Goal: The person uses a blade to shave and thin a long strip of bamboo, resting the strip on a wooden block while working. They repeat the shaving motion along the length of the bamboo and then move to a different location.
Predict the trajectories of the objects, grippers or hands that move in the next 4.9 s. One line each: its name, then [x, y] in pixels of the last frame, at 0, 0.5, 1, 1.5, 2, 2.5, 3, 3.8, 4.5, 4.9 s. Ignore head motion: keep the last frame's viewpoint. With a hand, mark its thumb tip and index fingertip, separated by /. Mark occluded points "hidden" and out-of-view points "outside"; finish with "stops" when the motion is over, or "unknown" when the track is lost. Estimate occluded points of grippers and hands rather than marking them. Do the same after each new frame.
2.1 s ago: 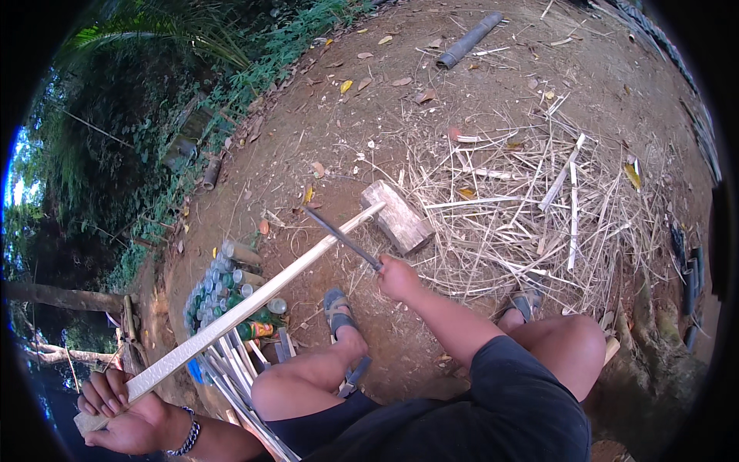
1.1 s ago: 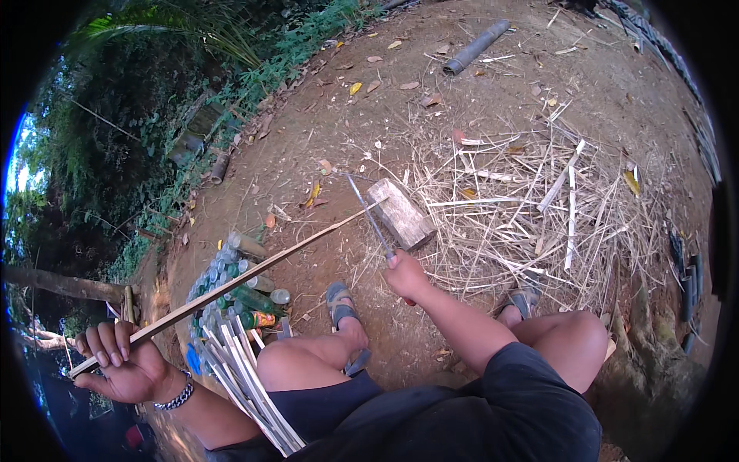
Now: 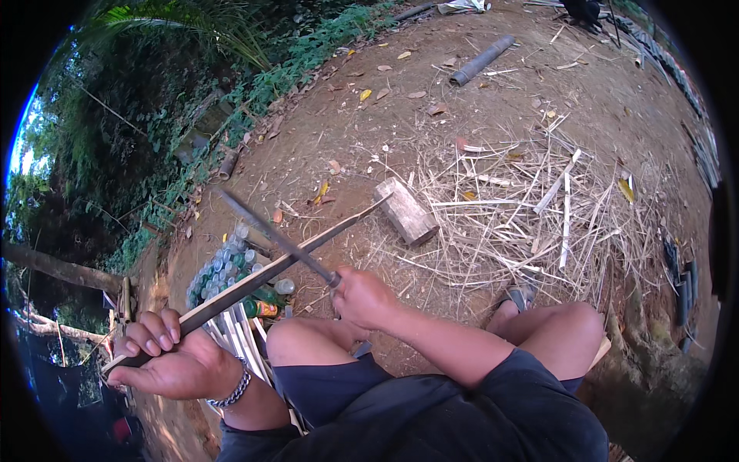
long bamboo strip: [254, 280] [260, 264] [252, 269] [251, 278] [260, 259] [263, 253] [261, 242] [261, 253] stops
machete with reddish handle: [285, 243] [290, 254] [287, 238] [266, 262] [333, 222] [399, 216] [414, 215] [336, 212] [400, 208] [400, 211]
left hand: [111, 383]/[135, 350] [103, 370]/[127, 340] [107, 382]/[130, 348] [108, 376]/[130, 345] [92, 354]/[119, 329] [75, 328]/[103, 315] [84, 316]/[103, 289] [89, 342]/[113, 318] [79, 330]/[104, 315] [82, 329]/[104, 314]
right hand: [342, 295]/[344, 283] [349, 290]/[346, 276] [344, 295]/[345, 285] [343, 288]/[347, 282] [378, 259]/[379, 255] [410, 240]/[414, 237] [421, 240]/[426, 243] [370, 248]/[372, 246] [410, 232]/[411, 230] [419, 229]/[423, 231]

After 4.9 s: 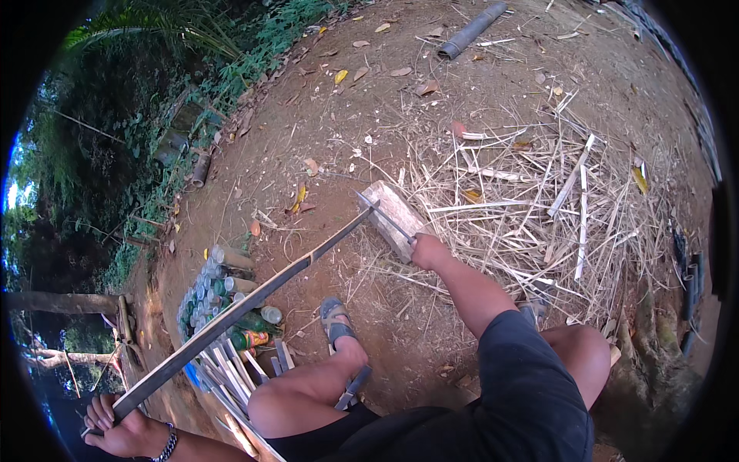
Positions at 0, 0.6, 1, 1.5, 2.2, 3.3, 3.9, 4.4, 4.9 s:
long bamboo strip: [234, 314] [195, 360] [212, 457] outside outside [233, 370] [231, 311] [222, 307] [213, 328]
machete with reddish handle: [391, 223] [408, 243] [208, 353] [229, 372] [275, 317] [290, 267] [391, 225] [384, 235] [256, 310]
left hand: [84, 436]/[95, 425] outside/[109, 445] unknown
right hand: [415, 245]/[420, 245] [410, 280]/[414, 278] [304, 398]/[305, 384] [309, 415]/[302, 399] [334, 377]/[336, 361] [353, 306]/[354, 293] [400, 256]/[404, 253] [389, 264]/[393, 260] [323, 334]/[321, 322]

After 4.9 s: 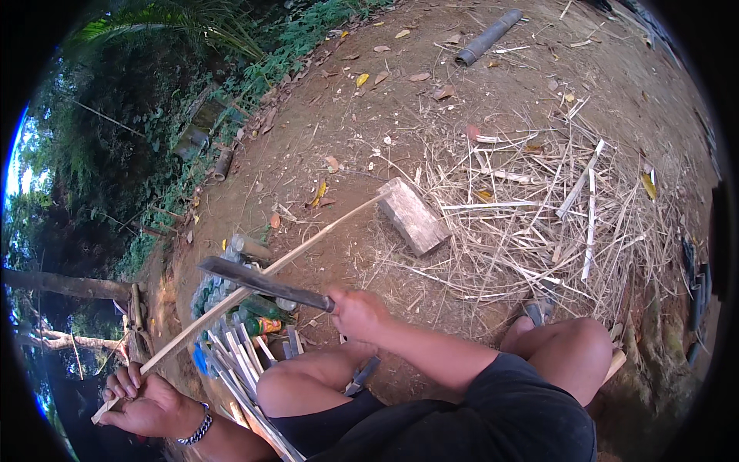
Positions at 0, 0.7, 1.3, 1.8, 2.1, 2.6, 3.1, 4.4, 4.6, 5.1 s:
long bamboo strip: [234, 298] [238, 316] [239, 312] [245, 306] [243, 298] [246, 293] [274, 307] [260, 262] [175, 247] [156, 287]
machete with reddish handle: [275, 288] [290, 264] [303, 248] [371, 212] [387, 210] [410, 221] [424, 215] [589, 101] [614, 148] [544, 160]
left hand: [100, 418]/[115, 396] [126, 441]/[136, 414] [121, 436]/[133, 410] [114, 435]/[129, 411] [104, 422]/[121, 400] [120, 399]/[127, 376] [145, 401]/[151, 385] [116, 40]/outside unknown
right hand: [337, 313]/[335, 302] [344, 305]/[347, 299] [361, 273]/[364, 270] [396, 244]/[398, 240] [406, 238]/[411, 233] [403, 248]/[404, 251] [390, 222]/[394, 220] [475, 238]/[507, 200] [535, 221]/[557, 196] [489, 233]/[509, 212]

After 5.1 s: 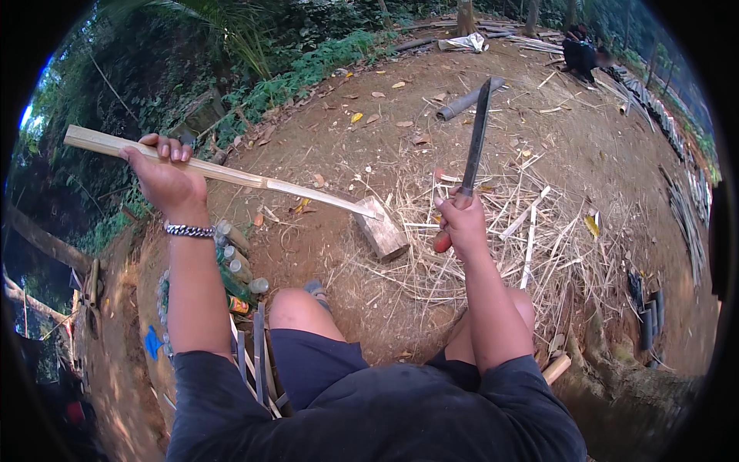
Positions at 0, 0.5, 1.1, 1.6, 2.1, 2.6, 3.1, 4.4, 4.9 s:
long bamboo strip: [229, 174] [237, 230] [266, 269] [271, 258] [270, 256] [270, 252] [253, 264] [268, 249] [268, 244]
machete with reddish handle: [472, 162] [349, 233] [305, 241] [385, 236] [358, 234] [334, 239] [375, 247] [362, 237] [324, 240]
left hand: [123, 153]/[154, 138] [138, 248]/[170, 218] [161, 329]/[186, 310] [153, 306]/[178, 295] [135, 299]/[167, 292] [128, 287]/[164, 278] [140, 309]/[171, 290] [142, 282]/[174, 275] [120, 266]/[165, 257]
right hand: [437, 201]/[451, 194] [361, 273]/[368, 264] [344, 272]/[348, 270] [399, 260]/[402, 261] [372, 265]/[375, 266] [365, 264]/[367, 259] [380, 274]/[385, 273] [381, 266]/[383, 264] [364, 269]/[366, 267]

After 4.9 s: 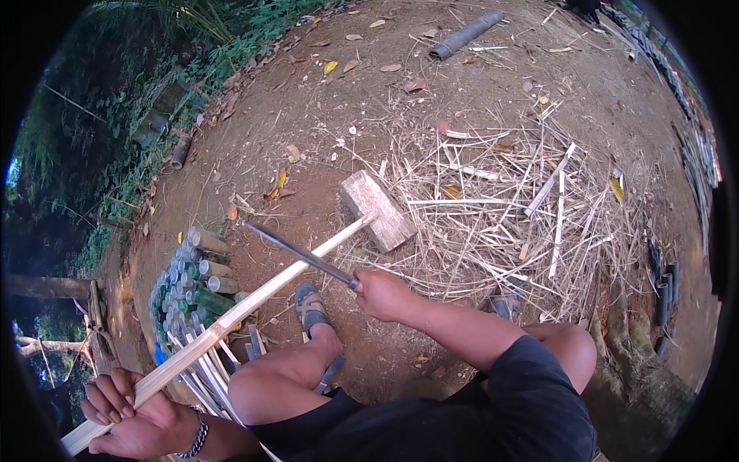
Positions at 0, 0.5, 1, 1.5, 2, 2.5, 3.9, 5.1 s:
long bamboo strip: [222, 326] [221, 319] [226, 335] [222, 339] [206, 339] [189, 363] [208, 367] [210, 335]
machete with reddish handle: [307, 256] [340, 244] [283, 273] [393, 223] [408, 222] [354, 241] [377, 236] [325, 236]
left hand: [88, 449]/[113, 422] [84, 438]/[107, 414] [108, 461]/[129, 434] outside/[126, 439] [93, 437]/[106, 411] [100, 444]/[104, 410] [106, 457]/[133, 439] [103, 434]/[115, 403]
right hand: [365, 289]/[367, 283] [390, 266]/[393, 261] [360, 292]/[361, 283] [409, 256]/[412, 253] [416, 264]/[420, 265] [385, 290]/[387, 283] [404, 272]/[407, 269] [359, 280]/[362, 275]

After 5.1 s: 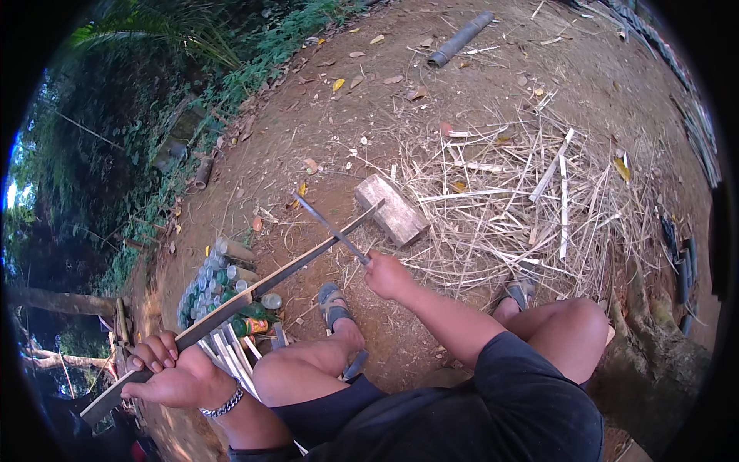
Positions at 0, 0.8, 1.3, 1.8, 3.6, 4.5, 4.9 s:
long bamboo strip: [234, 305] [243, 294] [231, 284] [235, 325] [255, 299] [257, 292] [255, 290]
machete with reddish handle: [336, 232] [396, 214] [406, 217] [315, 243] [328, 234] [348, 224] [392, 217]
left hand: [121, 393]/[140, 361] [112, 380]/[130, 355] [114, 371]/[125, 339] [149, 423]/[174, 394] [146, 414]/[162, 386] [137, 404]/[158, 382] [136, 399]/[156, 376]
right hand: [369, 269]/[372, 265] [418, 237]/[420, 234] [417, 245]/[425, 245] [361, 291]/[364, 282] [367, 271]/[371, 266] [385, 254]/[389, 250] [407, 243]/[412, 241]

